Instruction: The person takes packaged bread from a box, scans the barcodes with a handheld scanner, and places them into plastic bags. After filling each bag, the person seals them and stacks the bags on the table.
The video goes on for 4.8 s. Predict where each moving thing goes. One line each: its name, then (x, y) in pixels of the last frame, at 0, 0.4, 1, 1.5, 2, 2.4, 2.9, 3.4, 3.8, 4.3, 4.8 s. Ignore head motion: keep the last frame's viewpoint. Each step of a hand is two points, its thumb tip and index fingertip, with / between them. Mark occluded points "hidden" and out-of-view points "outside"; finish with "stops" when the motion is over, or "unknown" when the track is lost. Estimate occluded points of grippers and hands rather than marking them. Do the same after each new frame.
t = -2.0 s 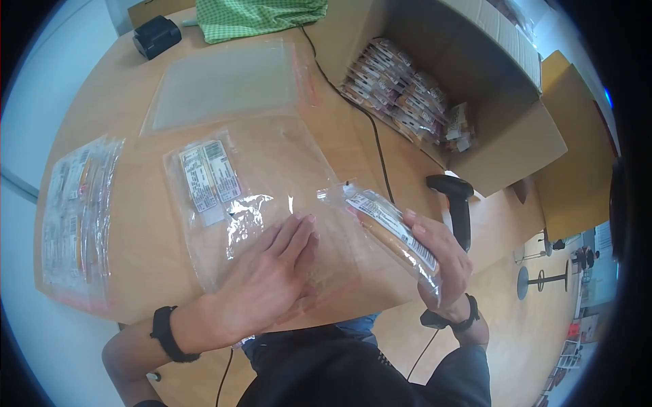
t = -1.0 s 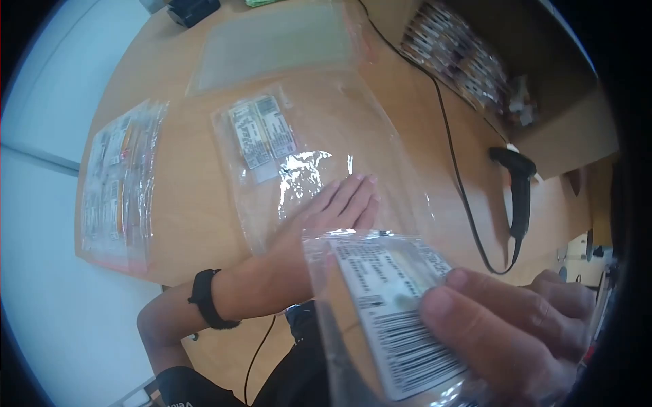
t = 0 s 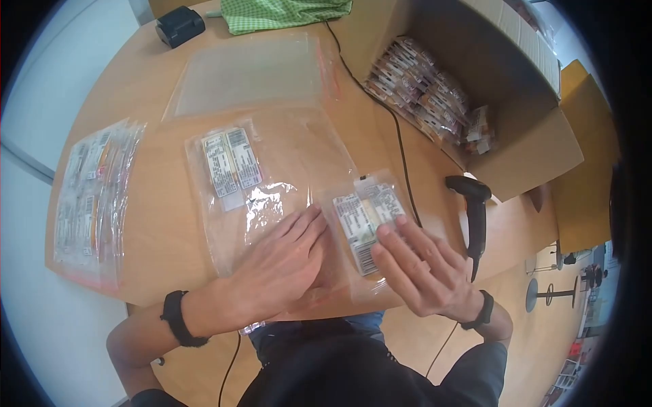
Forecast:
clear plastic bag with red strip: (280, 203) (280, 203) (299, 202) (296, 203) (280, 210) (281, 207) (278, 205) (278, 202) (284, 205) (282, 196) (282, 196)
packaged bread slice: (372, 226) (374, 232) (347, 307) (345, 255) (340, 237) (342, 233) (329, 222) (309, 159) (296, 138) stops
packaged bread slice: (478, 130) (478, 130) (478, 130) (478, 130) (478, 130) (478, 130) (478, 130) (478, 130) (478, 130) (474, 137) (467, 171)
left hand: (324, 285)/(321, 233) (317, 293)/(317, 241) (323, 244)/(339, 215) (337, 356)/(327, 332) (284, 342)/(265, 321) (325, 333)/(331, 298) (294, 289)/(293, 275) (324, 337)/(318, 310) (312, 338)/(312, 313) (318, 344)/(325, 312) (444, 271)/(422, 225)
right hand: (393, 258)/(383, 244) (402, 259)/(393, 235) (385, 340)/(372, 327) (368, 298)/(355, 285) (369, 290)/(351, 276) (370, 290)/(354, 272) (355, 287)/(349, 270) (317, 279)/(317, 240) (313, 331)/(300, 315) (483, 148)/(480, 135) (509, 190)/(491, 189)

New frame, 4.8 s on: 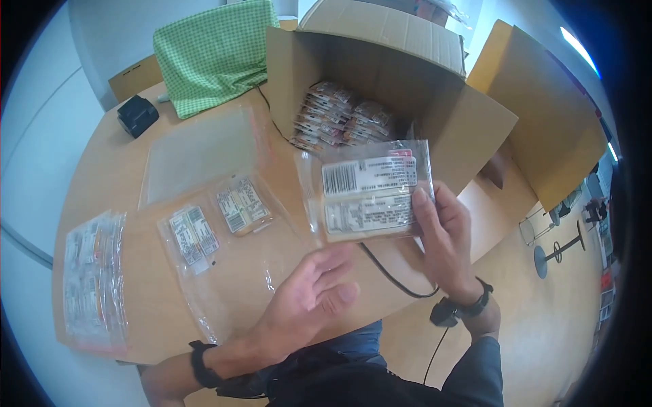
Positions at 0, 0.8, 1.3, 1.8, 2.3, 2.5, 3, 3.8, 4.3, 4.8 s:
clear plastic bag with red strip: (244, 254) (244, 254) (244, 254) (244, 254) (238, 264) (234, 268) (233, 265) (236, 257) stops
packaged bread slice: (367, 193) (310, 243) (285, 261) (312, 300) (338, 341) (274, 346) (214, 300) stops
packaged bread slice: (412, 133) (412, 133) (412, 133) (412, 133) (412, 133) (412, 133) (412, 133) (406, 155) (401, 169) (381, 173)
black handheld barcode scanner: (410, 221) (390, 241) (400, 217) (407, 221) stops
left hand: (352, 284)/(344, 251) (309, 217)/(312, 219) (265, 228)/(284, 234) (303, 290)/(311, 283) (245, 313)/(238, 309) (237, 315)/(232, 313) (239, 321)/(235, 316) (251, 343)/(231, 299) (250, 338)/(232, 297) (278, 360)/(247, 298)
right hand: (412, 193)/(399, 198) (391, 265)/(388, 202) (396, 231)/(397, 194) (344, 309)/(319, 291) (363, 336)/(358, 329) (315, 340)/(289, 332) (287, 326)/(254, 314) (390, 137)/(389, 117) (402, 154)/(406, 139) (412, 187)/(399, 164)

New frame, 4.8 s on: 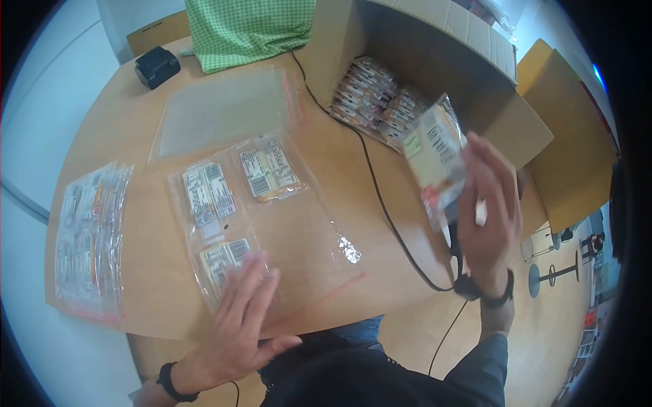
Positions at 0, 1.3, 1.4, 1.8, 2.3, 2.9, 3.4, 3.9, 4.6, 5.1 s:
packaged bread slice: (438, 158) (319, 266) (318, 266) (315, 264) (297, 261) (329, 280) (331, 282) (311, 259) (299, 219) (309, 234)
black handheld barcode scanner: (455, 232) (455, 232) (455, 232) (455, 232) (455, 232) (455, 232) (455, 232) (455, 232) (458, 199) (431, 204)
left hand: (299, 345)/(272, 272) (310, 279)/(308, 250) (306, 278)/(305, 251) (304, 274)/(304, 250) (285, 257)/(291, 237) (320, 301)/(301, 228) (332, 309)/(325, 278) (306, 256)/(316, 241) (290, 207)/(301, 197) (304, 228)/(308, 205)
right hand: (470, 178)/(466, 152) (336, 268)/(352, 191) (336, 265)/(347, 192) (329, 257)/(340, 197) (344, 264)/(355, 196) (347, 281)/(348, 273) (348, 301)/(349, 264) (394, 243)/(401, 208) (455, 209)/(476, 183) (430, 232)/(441, 183)

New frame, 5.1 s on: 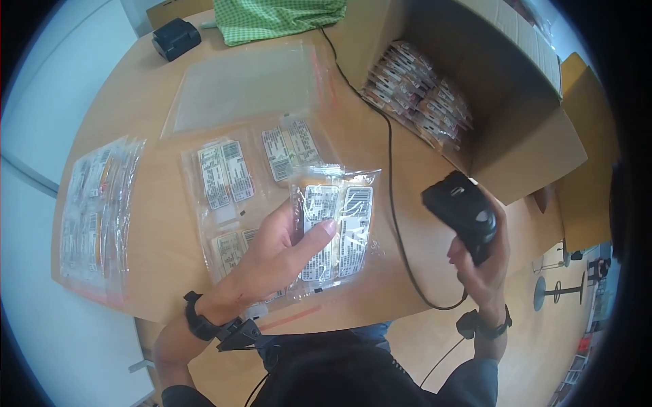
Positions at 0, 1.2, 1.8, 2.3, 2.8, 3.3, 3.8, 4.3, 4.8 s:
packaged bread slice: (334, 229) (320, 219) (328, 233) (338, 231) (389, 311) (381, 287) (379, 255) (381, 311) (399, 303)
black handheld barcode scanner: (466, 212) (407, 250) (401, 239) (476, 208) stops
left hand: (332, 226)/(336, 198) (312, 201)/(321, 181) (326, 218)/(333, 194) (338, 225)/(345, 204) (382, 328)/(373, 298) (364, 307)/(358, 282) (361, 295)/(359, 267) (322, 285)/(325, 262) (316, 277)/(318, 265)
right hand: (461, 242)/(479, 190) (413, 291)/(420, 216) (403, 276)/(412, 201) (466, 215)/(483, 187) (419, 309)/(415, 275) (406, 326)/(400, 329) (393, 277)/(392, 250) (404, 317)/(406, 322) (407, 312)/(421, 307)

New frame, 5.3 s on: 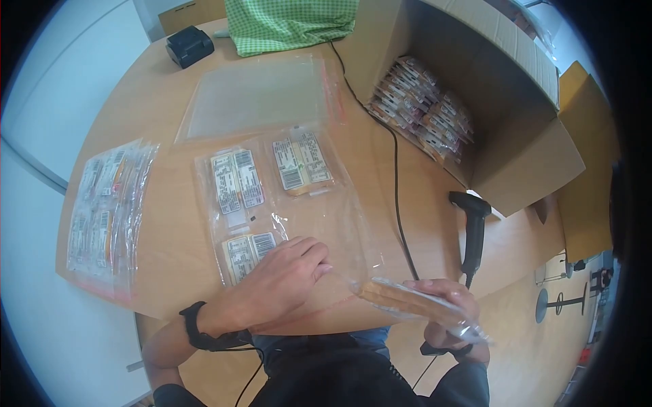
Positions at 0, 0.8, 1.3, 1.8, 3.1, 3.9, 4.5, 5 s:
packaged bread slice: (418, 305) (386, 299) (429, 250) (438, 261) (369, 272) (376, 281) (373, 279) (365, 268)
left hand: (324, 271)/(321, 265) (321, 286)/(318, 272) (319, 265)/(318, 259) (330, 292)/(330, 273) (353, 295)/(352, 276) (346, 294)/(337, 258) (366, 307)/(358, 265) (342, 274)/(351, 274)
right hand: (415, 312)/(423, 292) (402, 313)/(410, 304) (444, 275)/(450, 244) (445, 283)/(457, 258) (383, 291)/(384, 282) (388, 293)/(390, 284) (387, 295)/(388, 289) (378, 295)/(368, 284)

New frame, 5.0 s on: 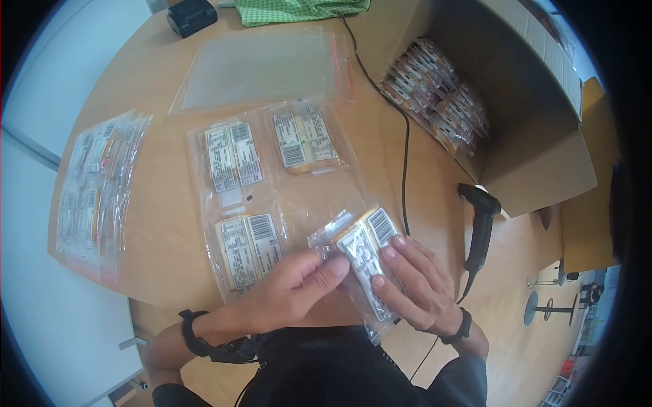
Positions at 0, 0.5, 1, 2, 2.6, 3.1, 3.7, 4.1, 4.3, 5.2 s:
packaged bread slice: (369, 263) (338, 228) (337, 246) (368, 249) (400, 252) (368, 221) (380, 236) (394, 239) (422, 254) (415, 295)
black handheld barcode scanner: (483, 214) (483, 214) (483, 214) (483, 214) (483, 214) (477, 209) (461, 224) (485, 220) stops
left hand: (344, 269)/(352, 267) (307, 218)/(322, 211) (316, 251)/(319, 230) (354, 281)/(356, 262) (378, 298)/(377, 280) (348, 246)/(352, 227) (365, 257)/(370, 243) (383, 267)/(387, 251) (401, 297)/(395, 271) (329, 259)/(322, 253)
right hand: (379, 292)/(371, 281) outside (395, 266)/(399, 207) (380, 271)/(372, 236) (381, 344)/(400, 310) (471, 233)/(477, 200) (452, 249)/(476, 198) (423, 279)/(460, 237) (406, 287)/(423, 253) (410, 315)/(435, 295)

